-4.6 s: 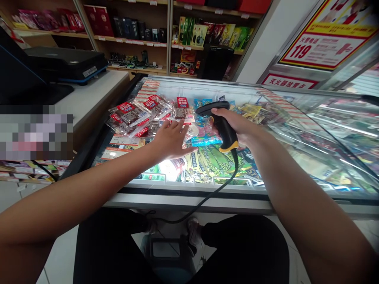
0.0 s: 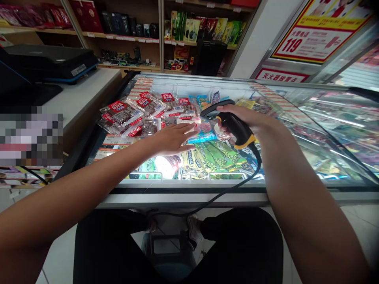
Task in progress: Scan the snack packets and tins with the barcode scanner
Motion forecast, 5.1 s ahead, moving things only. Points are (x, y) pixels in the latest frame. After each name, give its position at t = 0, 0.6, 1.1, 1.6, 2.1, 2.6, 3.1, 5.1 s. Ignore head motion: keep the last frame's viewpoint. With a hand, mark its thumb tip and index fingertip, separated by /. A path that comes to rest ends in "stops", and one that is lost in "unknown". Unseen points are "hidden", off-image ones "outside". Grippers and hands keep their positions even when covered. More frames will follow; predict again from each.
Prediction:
black and yellow barcode scanner: (231, 123) (231, 124) (231, 127) (230, 124) (231, 119) (220, 114) (216, 129) (217, 118)
left hand: (195, 148)/(199, 131) (194, 148)/(200, 132) (196, 148)/(195, 125) (197, 149)/(195, 124) (196, 146)/(192, 124) (191, 136)/(185, 116) (143, 79)/(108, 29) (122, 138)/(127, 104)
right hand: (215, 108)/(218, 121) (214, 108)/(217, 119) (213, 113)/(217, 126) (215, 107)/(212, 122) (221, 111)/(222, 120) (213, 114)/(224, 105) (191, 102)/(201, 72) (204, 119)/(212, 115)

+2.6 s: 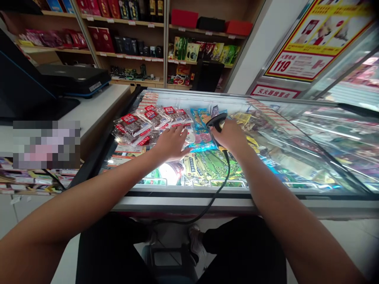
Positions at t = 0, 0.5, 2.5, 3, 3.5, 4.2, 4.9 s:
black and yellow barcode scanner: (218, 128) (215, 141) (216, 130) (205, 116) (178, 117) (157, 115) (163, 123)
clear snack packet with red label: (181, 117) (181, 117) (181, 117) (181, 117) (181, 117) (181, 117) (189, 122)
left hand: (193, 146)/(187, 128) (155, 100)/(131, 65) (132, 146)/(137, 117) (157, 142)/(151, 114) (177, 108)/(177, 112) (163, 107)/(164, 112) (171, 117)/(168, 122)
right hand: (212, 127)/(222, 120) (193, 118)/(202, 93) (204, 131)/(211, 128) (196, 113)/(202, 109) (187, 109)/(183, 103) unknown

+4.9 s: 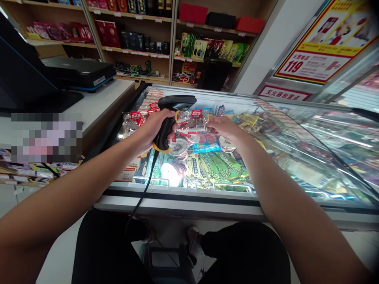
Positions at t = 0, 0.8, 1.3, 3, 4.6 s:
black and yellow barcode scanner: (168, 121) (175, 131) (174, 128) (175, 127) (141, 110)
clear snack packet with red label: (195, 121) (206, 109) (206, 109) (225, 124) (225, 124)
left hand: (177, 114)/(174, 120) (185, 125)/(180, 130) (183, 124)/(180, 131) (185, 124)/(180, 129) (148, 104)/(149, 106)
right hand: (205, 124)/(207, 127) (212, 120)/(215, 117) (214, 120)/(216, 118) (190, 128)/(199, 122) (198, 122)/(195, 117)

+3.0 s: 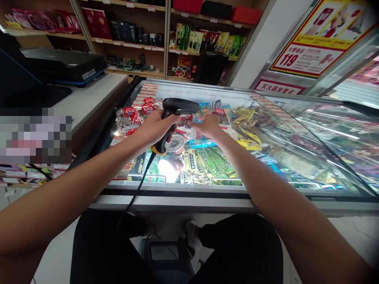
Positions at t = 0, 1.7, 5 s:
black and yellow barcode scanner: (170, 122) (134, 104) (162, 123)
clear snack packet with red label: hidden (171, 110) (188, 111)
left hand: (180, 119)/(176, 124) (142, 99)/(143, 101) (173, 115)/(168, 118)
right hand: (186, 124)/(195, 117) (194, 116)/(191, 111) (194, 111)/(197, 117)

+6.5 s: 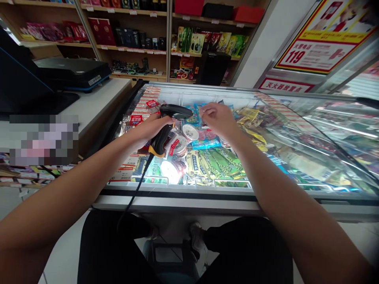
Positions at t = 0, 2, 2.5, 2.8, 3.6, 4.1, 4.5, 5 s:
clear snack packet with red label: hidden hidden (171, 141) (178, 128) (208, 105) (207, 116) (214, 116) (214, 116)
left hand: (176, 120)/(171, 123) (165, 110)/(169, 118) (170, 118)/(173, 127) (172, 114)/(173, 121) (171, 113)/(170, 120) stops
right hand: (202, 116)/(200, 112) (216, 110)/(213, 101) (177, 133)/(177, 134) (189, 120)/(191, 122) (222, 104)/(220, 104) (211, 112)/(206, 109) (169, 148)/(176, 143) (164, 156)/(172, 140)

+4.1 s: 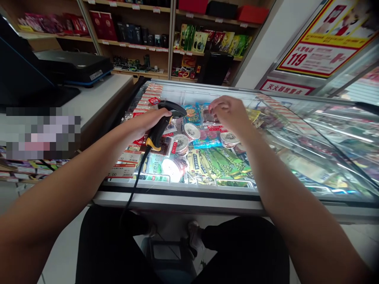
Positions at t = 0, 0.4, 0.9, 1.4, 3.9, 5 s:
black and yellow barcode scanner: (162, 123) (163, 122) (164, 122) hidden (165, 119) (136, 122)
clear snack packet with red label: (166, 146) (166, 146) (163, 145) (183, 134) (217, 161) (217, 161)
clear snack packet with red label: hidden hidden hidden hidden (193, 110) (210, 136)
right hand: (214, 111)/(210, 108) (172, 146)/(178, 141) (166, 155)/(174, 138) (193, 119)/(192, 122) (200, 109)/(204, 112) unknown

